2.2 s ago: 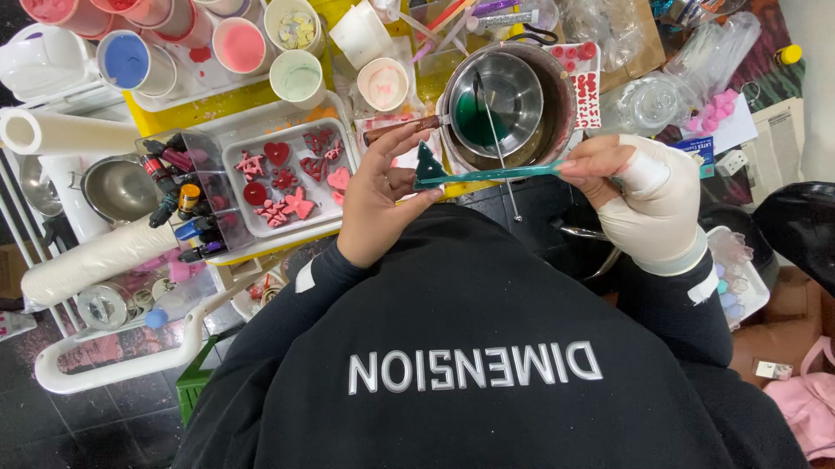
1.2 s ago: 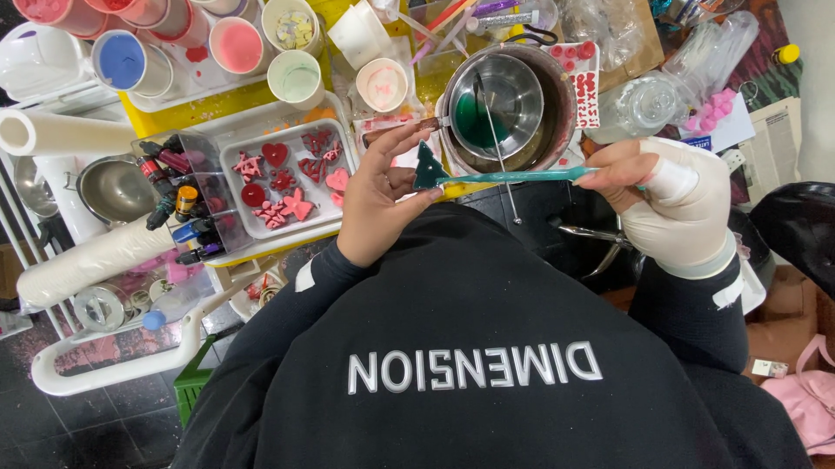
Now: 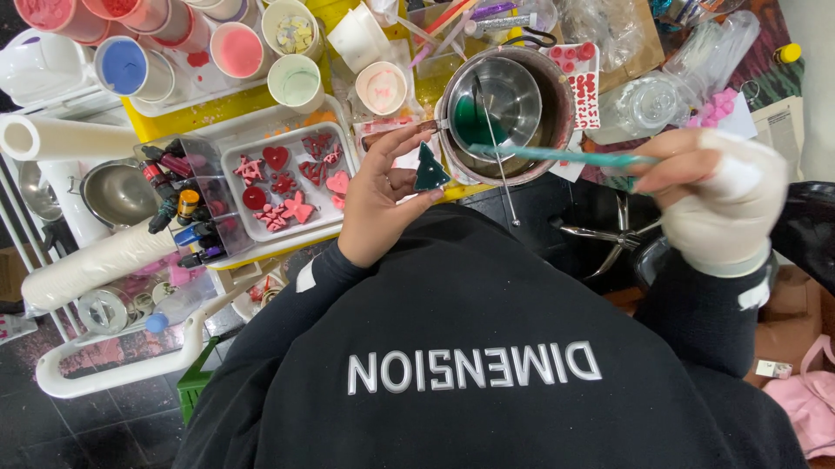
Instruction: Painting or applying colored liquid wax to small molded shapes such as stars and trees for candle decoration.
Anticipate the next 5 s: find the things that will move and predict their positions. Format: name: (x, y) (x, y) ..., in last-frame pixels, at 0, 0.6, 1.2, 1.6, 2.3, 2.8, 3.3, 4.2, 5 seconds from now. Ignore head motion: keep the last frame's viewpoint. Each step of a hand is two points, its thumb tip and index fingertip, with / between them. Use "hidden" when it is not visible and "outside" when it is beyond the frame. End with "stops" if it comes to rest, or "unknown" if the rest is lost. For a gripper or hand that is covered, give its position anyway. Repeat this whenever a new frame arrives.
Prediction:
teal plastic pipette: (574, 156) (537, 121) (533, 116) (536, 115) (570, 108) (585, 100) (579, 124) (525, 142) (522, 140)
right hand: (643, 164)/(648, 185) (581, 121)/(572, 120) (590, 113)/(572, 95) (589, 109)/(574, 98) (607, 103)/(608, 87) (646, 86)/(635, 81) (680, 118)/(652, 113) (590, 148)/(580, 133) (588, 143)/(582, 124)

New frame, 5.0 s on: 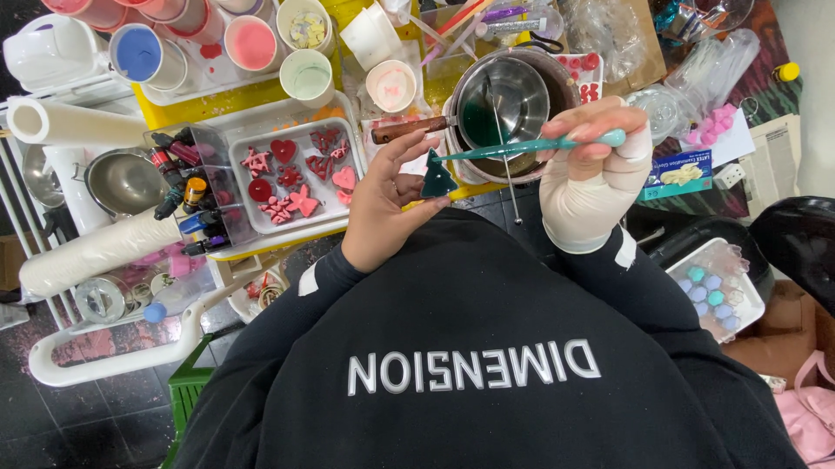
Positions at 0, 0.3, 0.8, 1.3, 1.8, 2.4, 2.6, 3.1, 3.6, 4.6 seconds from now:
teal plastic pipette: (528, 146) (527, 152) (526, 148) (527, 143) (522, 138) (521, 134) (521, 138) (529, 150) (533, 167) (603, 151)
right hand: (592, 150)/(587, 133) (589, 159)/(583, 138) (585, 151)/(580, 133) (581, 146)/(579, 131) (574, 141)/(574, 128) (571, 137)/(575, 122) (573, 142)/(579, 126) (578, 154)/(586, 134) (590, 172)/(596, 147) (698, 165)/(673, 147)

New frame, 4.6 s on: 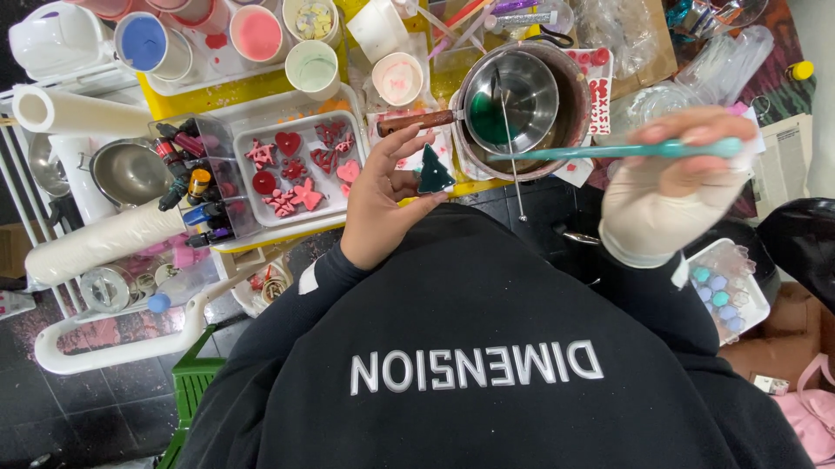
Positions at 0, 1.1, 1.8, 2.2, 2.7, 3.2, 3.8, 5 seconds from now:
teal plastic pipette: (613, 151) (583, 121) (556, 125) (548, 124) (538, 121) (536, 121) (536, 121) (567, 131)
right hand: (711, 169)/(686, 149) (636, 110)/(633, 103) (591, 113)/(593, 117) (585, 110)/(585, 112) (568, 122)/(578, 103) (576, 132)/(620, 83) (501, 165)/(510, 128) (591, 130)/(598, 129)

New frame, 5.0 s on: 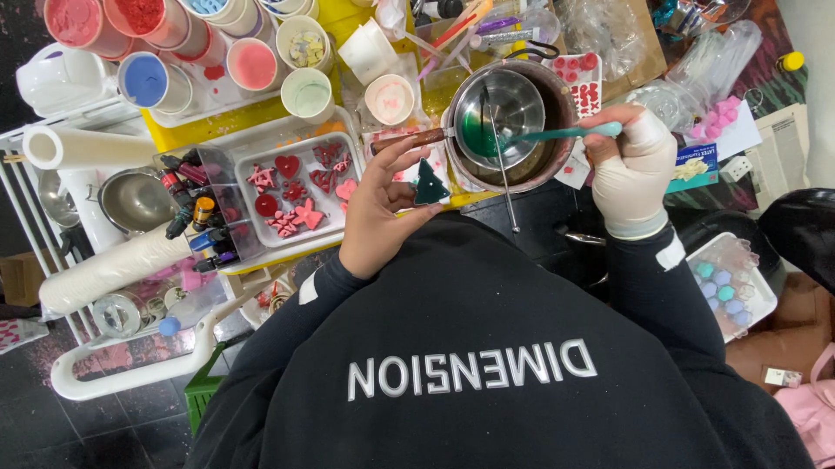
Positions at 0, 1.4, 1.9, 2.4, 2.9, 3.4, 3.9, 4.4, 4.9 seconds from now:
teal plastic pipette: (558, 134) (536, 167) (528, 170) (529, 168) (528, 168) (528, 167) (536, 167) (586, 150) (567, 135)
right hand: (581, 132)/(589, 131) (594, 162)/(589, 152) (581, 165)/(577, 156) (582, 165)/(578, 153) (582, 167)/(576, 157) (584, 165)/(576, 158) (596, 163)/(587, 156) (660, 152)/(650, 138) (614, 132)/(617, 133)

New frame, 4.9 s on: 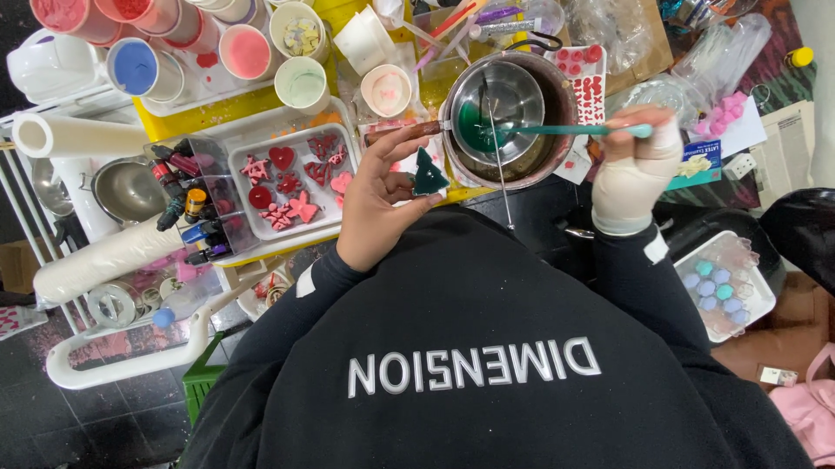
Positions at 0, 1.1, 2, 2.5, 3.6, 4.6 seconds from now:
dark green tree-shaped wax piece: (428, 176) (424, 177) (418, 181) (418, 182) (394, 194) (380, 195)
teal plastic pipette: (566, 130) (545, 131) (522, 120) stops
left hand: (436, 201)/(408, 129) (432, 203)/(403, 129) (426, 205)/(395, 131) (425, 209)/(393, 133) (404, 214)/(348, 126) (330, 202)/(298, 130)
right hand: (615, 128)/(619, 130) (582, 115)/(580, 115) (572, 118)/(617, 79) (472, 207)/(455, 158) (423, 211)/(375, 160) (396, 219)/(372, 162)

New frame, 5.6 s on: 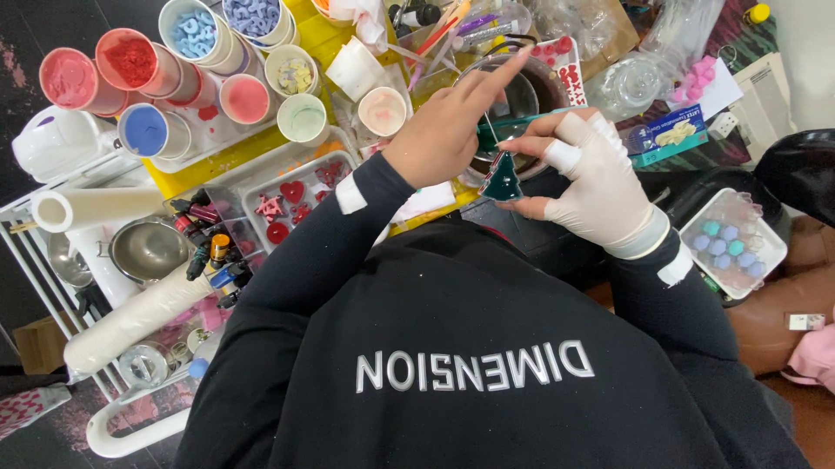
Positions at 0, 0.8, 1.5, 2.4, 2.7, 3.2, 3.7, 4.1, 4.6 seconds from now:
dark green tree-shaped wax piece: (502, 182) (512, 177) (511, 177) (464, 213) (448, 227) (446, 237) (438, 242) (418, 237) (388, 232)
bunch of red and pink wax shapes: (300, 201) (300, 201) (300, 201) (300, 201) (300, 201) (322, 224) (323, 214) (319, 210) (314, 214)
left hand: (462, 126)/(519, 53) (470, 131)/(528, 49) (479, 127)/(523, 49) (336, 225)/(341, 209) (373, 242)/(362, 221) (384, 233)/(372, 203) (361, 231)/(350, 210) (353, 228)/(342, 203) (350, 244)/(329, 220)
right hand: (510, 208)/(507, 146) (521, 203)/(513, 143) (518, 202)/(514, 144) (489, 236)/(465, 181) (463, 245)/(447, 197) (461, 257)/(447, 209) (454, 256)/(433, 214) (430, 252)/(412, 213) (403, 248)/(381, 212)

